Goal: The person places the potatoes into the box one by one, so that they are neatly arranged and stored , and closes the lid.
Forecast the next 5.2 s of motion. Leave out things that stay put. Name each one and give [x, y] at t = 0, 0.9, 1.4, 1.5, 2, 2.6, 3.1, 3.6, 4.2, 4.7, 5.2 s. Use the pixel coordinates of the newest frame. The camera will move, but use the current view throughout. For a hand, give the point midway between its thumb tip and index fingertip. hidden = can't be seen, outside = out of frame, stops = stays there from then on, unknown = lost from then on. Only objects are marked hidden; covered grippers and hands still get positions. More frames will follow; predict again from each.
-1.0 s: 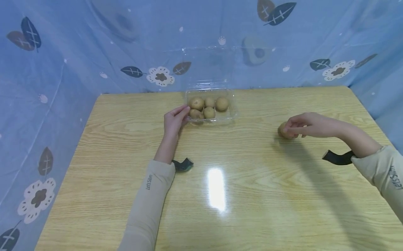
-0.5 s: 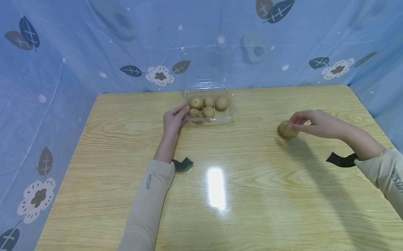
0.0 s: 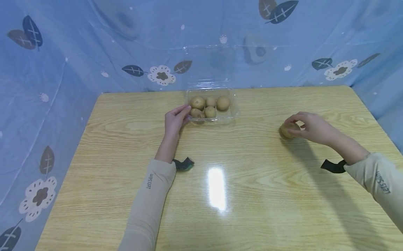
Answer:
round yellow-brown potato: [288, 130] [289, 130] [285, 119] [282, 116] [253, 105] [225, 103] [222, 108] [222, 109] [222, 109] [223, 111] [224, 112]
right hand: [289, 129] [287, 129] [283, 119] [280, 116] [251, 105] [223, 104] [219, 108] [219, 109] [219, 111] [222, 110] [223, 97]

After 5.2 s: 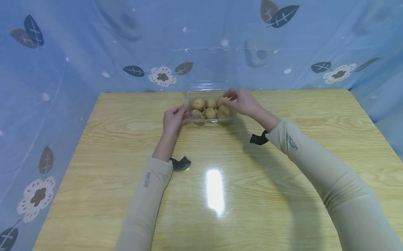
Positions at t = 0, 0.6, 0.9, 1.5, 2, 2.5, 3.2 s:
clear plastic box's hinged lid: [210, 66] [210, 66] [211, 68] [213, 100] [212, 105] stops
left hand: [187, 104] [183, 57] [185, 58] [187, 94] [189, 112] [188, 116] [190, 119]
right hand: [224, 99] [240, 60] [242, 56] [242, 92] [241, 106] [242, 113] [240, 119]

